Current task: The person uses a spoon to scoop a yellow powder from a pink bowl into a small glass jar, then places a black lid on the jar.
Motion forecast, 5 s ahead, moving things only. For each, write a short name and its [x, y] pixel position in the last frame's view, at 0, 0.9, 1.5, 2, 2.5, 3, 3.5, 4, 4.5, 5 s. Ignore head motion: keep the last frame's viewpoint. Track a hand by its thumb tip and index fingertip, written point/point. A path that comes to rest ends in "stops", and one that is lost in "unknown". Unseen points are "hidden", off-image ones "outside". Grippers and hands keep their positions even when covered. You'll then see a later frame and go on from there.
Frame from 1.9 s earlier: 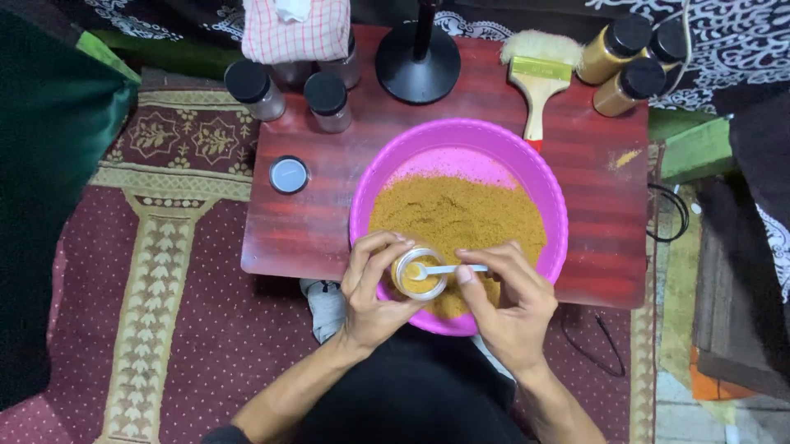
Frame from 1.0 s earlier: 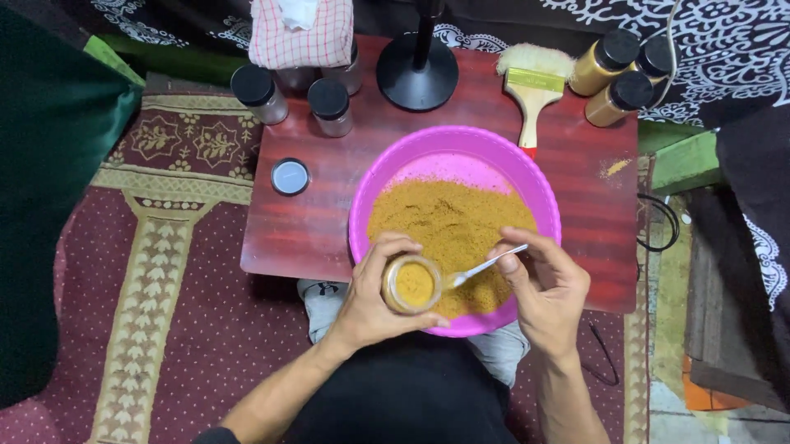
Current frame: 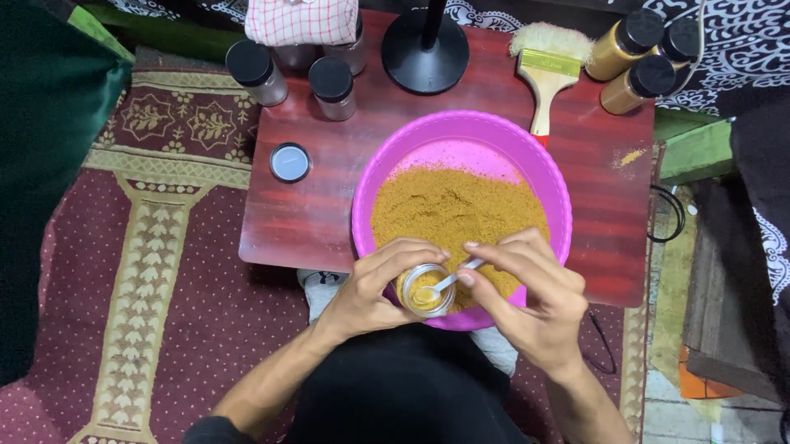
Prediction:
small open glass jar: [425, 289] [420, 285] [420, 284] [420, 286] [413, 289] [366, 287] [362, 296] [374, 294] [376, 286] [372, 272]
small white plastic spoon: [449, 280] [437, 282] [441, 281] [441, 284] [430, 274] [391, 268] [373, 291] [387, 284] [402, 274] [395, 267]
left hand: [444, 312]/[440, 260] [439, 303]/[429, 249] [433, 304]/[421, 246] [422, 305]/[425, 252] [446, 307]/[421, 250] [400, 282]/[359, 257] [390, 328]/[365, 261] [400, 324]/[358, 251] [406, 305]/[359, 242] [404, 275]/[349, 250]
right hand: [459, 277]/[471, 246] [448, 276]/[459, 255] [452, 275]/[453, 260] [451, 277]/[460, 258] [440, 268]/[453, 251] [409, 260]/[417, 242] [387, 283]/[388, 262] [399, 275]/[408, 251] [415, 264]/[422, 249] [412, 263]/[419, 257]

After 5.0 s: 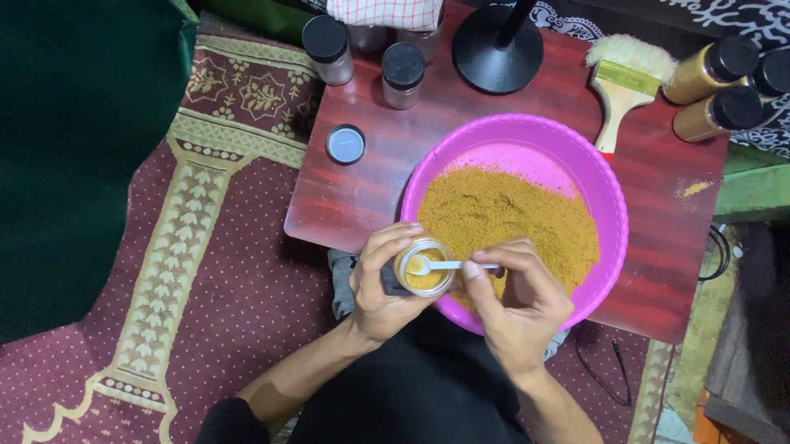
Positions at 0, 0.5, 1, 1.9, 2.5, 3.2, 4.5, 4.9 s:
small open glass jar: [425, 266] [428, 266] [435, 271] [455, 274] [450, 271] [444, 267] [461, 285] [452, 277]
small white plastic spoon: [449, 265] [464, 275] [479, 273] [516, 270] [476, 274] [490, 278] [525, 289] [497, 290]
left hand: [455, 274]/[407, 241] [462, 285]/[411, 241] [468, 297]/[421, 244] [474, 311]/[442, 222] [477, 275]/[430, 241] [476, 279]/[428, 235] [480, 308]/[453, 235] [485, 293]/[437, 243]
right hand: [467, 263]/[477, 258] [485, 273]/[499, 265] [499, 272]/[523, 255] [543, 271]/[566, 268] [496, 272]/[510, 271] [511, 274]/[531, 271] [546, 291]/[592, 292] [517, 297]/[551, 308]

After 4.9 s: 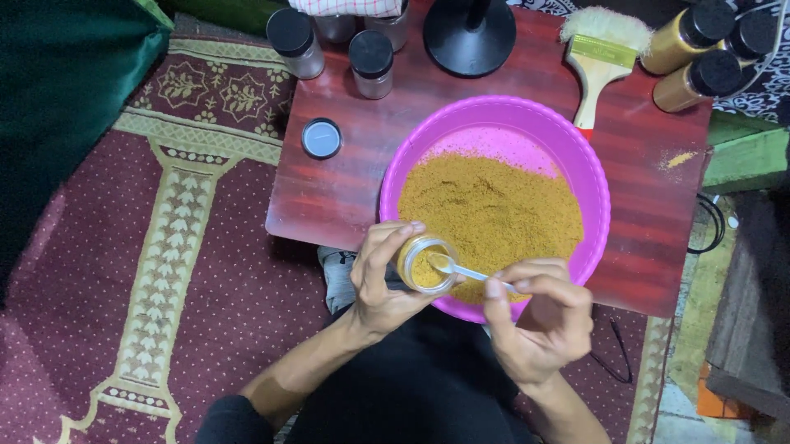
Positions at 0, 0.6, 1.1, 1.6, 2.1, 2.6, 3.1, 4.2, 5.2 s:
small open glass jar: [427, 264] [427, 264] [442, 278] [443, 281] [441, 276] [422, 266] [464, 286] [440, 272] [436, 270]
small white plastic spoon: [472, 274] [458, 279] [480, 280] [481, 292] [471, 277] [492, 247] [520, 239] [478, 277] [497, 269]
left hand: [463, 278]/[407, 231] [459, 280]/[407, 230] [463, 300]/[435, 242] [461, 318]/[441, 243] [463, 292]/[435, 237] [468, 278]/[437, 239] [477, 300]/[437, 229] [459, 272]/[419, 235] [465, 282]/[428, 232]
right hand: [492, 280]/[524, 288] [476, 283]/[506, 292] [495, 291]/[525, 278] [495, 293]/[530, 283] [485, 275]/[521, 262] [518, 246]/[538, 242] [540, 248]/[555, 240] [497, 276]/[544, 267] [525, 269]/[572, 276]

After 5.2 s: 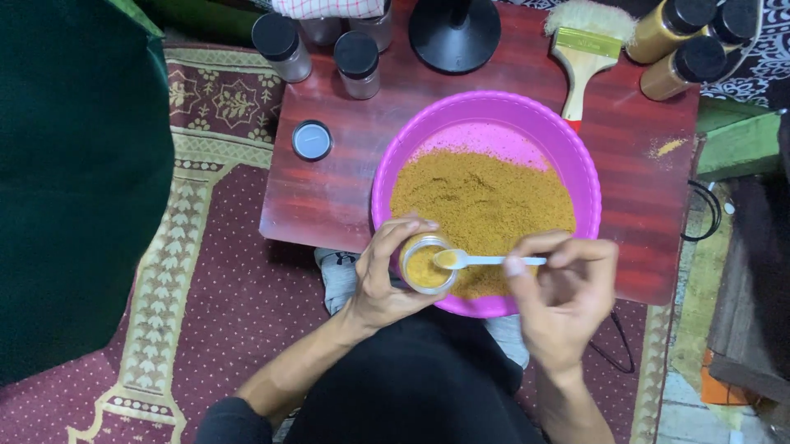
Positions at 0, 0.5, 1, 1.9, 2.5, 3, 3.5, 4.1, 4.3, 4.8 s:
small open glass jar: [427, 264] [428, 284] [433, 294] [431, 290] [425, 290] [422, 266] [391, 247] [422, 248] [442, 249] [417, 241]
small white plastic spoon: [486, 260] [476, 285] [455, 284] [444, 287] [461, 287] [448, 270] [513, 226] [510, 240] [532, 242] [526, 241]
left hand: [457, 275]/[417, 227] [461, 297]/[422, 225] [455, 320]/[441, 228] [452, 299]/[453, 227] [442, 320]/[444, 226] [463, 282]/[410, 214] [439, 271]/[407, 221] [459, 265]/[437, 221] [471, 270]/[454, 227] [463, 268]/[440, 223]
right hand: [514, 259]/[560, 264] [494, 284]/[541, 275] [468, 288]/[486, 269] [462, 304]/[460, 294] [479, 291]/[506, 266] [467, 275]/[495, 257] [536, 228]/[545, 221] [525, 244]/[531, 235] [555, 247]/[569, 244] [548, 254]/[562, 262]

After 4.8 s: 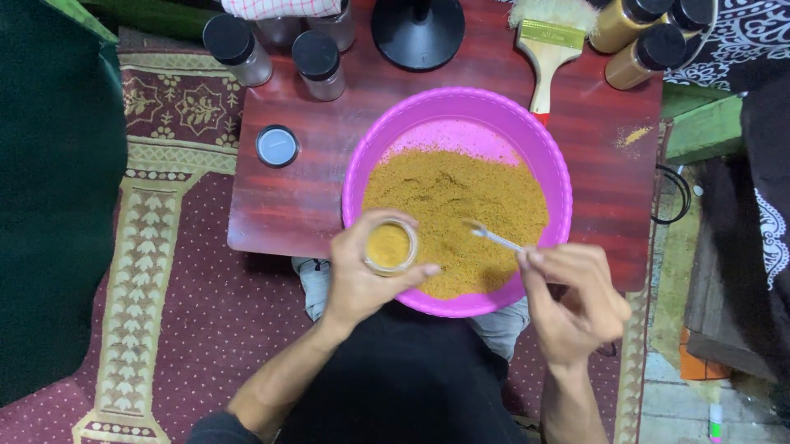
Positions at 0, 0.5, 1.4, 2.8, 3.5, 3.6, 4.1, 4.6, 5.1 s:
small open glass jar: [389, 245] [405, 270] [395, 251] [406, 250] [407, 258] [412, 258] [416, 256] [407, 269] [409, 257]
small white plastic spoon: [499, 239] [474, 246] [488, 240] [477, 253] [465, 248] [480, 244] [451, 256] [477, 247] [501, 236]
left hand: [437, 270]/[411, 225] [449, 293]/[425, 247] [444, 272]/[411, 228] [450, 279]/[418, 220] [450, 280]/[421, 230] [451, 277]/[424, 226] [458, 275]/[427, 225] [453, 285]/[422, 243] [452, 268]/[413, 226]
right hand: [521, 251]/[534, 259] [489, 249]/[492, 251] [514, 248]/[528, 253] [510, 277]/[518, 279] [480, 253]/[482, 252] [495, 250]/[498, 245] [476, 277]/[474, 279] [493, 250]/[494, 252] [515, 245]/[525, 238]

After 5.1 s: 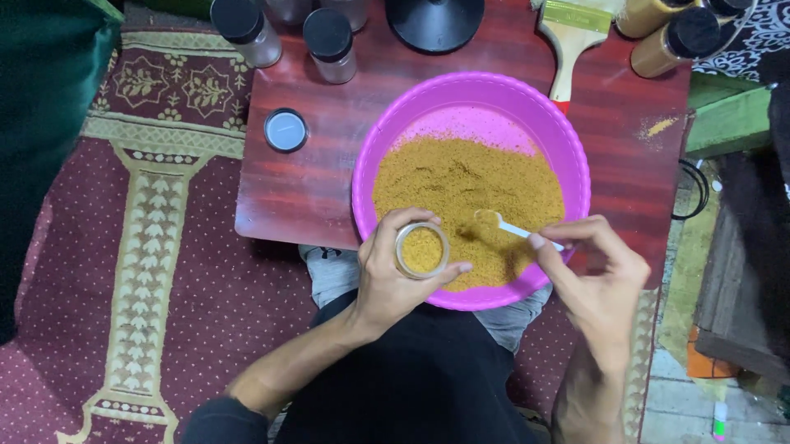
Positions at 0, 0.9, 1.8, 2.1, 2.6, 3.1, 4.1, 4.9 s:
small open glass jar: [421, 249] [404, 255] [427, 255] [400, 244] [398, 249] [433, 262] [429, 266] [430, 289]
small white plastic spoon: [516, 229] [496, 234] [465, 263] [511, 241] [490, 255] [521, 243] [525, 248] [457, 281]
left hand: [464, 261]/[425, 217] [454, 270]/[418, 229] [466, 285]/[432, 215] [447, 272]/[409, 209] [447, 269]/[417, 226] [469, 284]/[449, 238] [462, 301]/[438, 226] [450, 336]/[440, 260]
right hand: [530, 239]/[541, 232] [517, 241]/[521, 243] [489, 278]/[494, 280] [535, 257]/[550, 265] [504, 260]/[512, 255] [541, 257]/[579, 254] [549, 251]/[576, 249] [474, 285]/[488, 266]

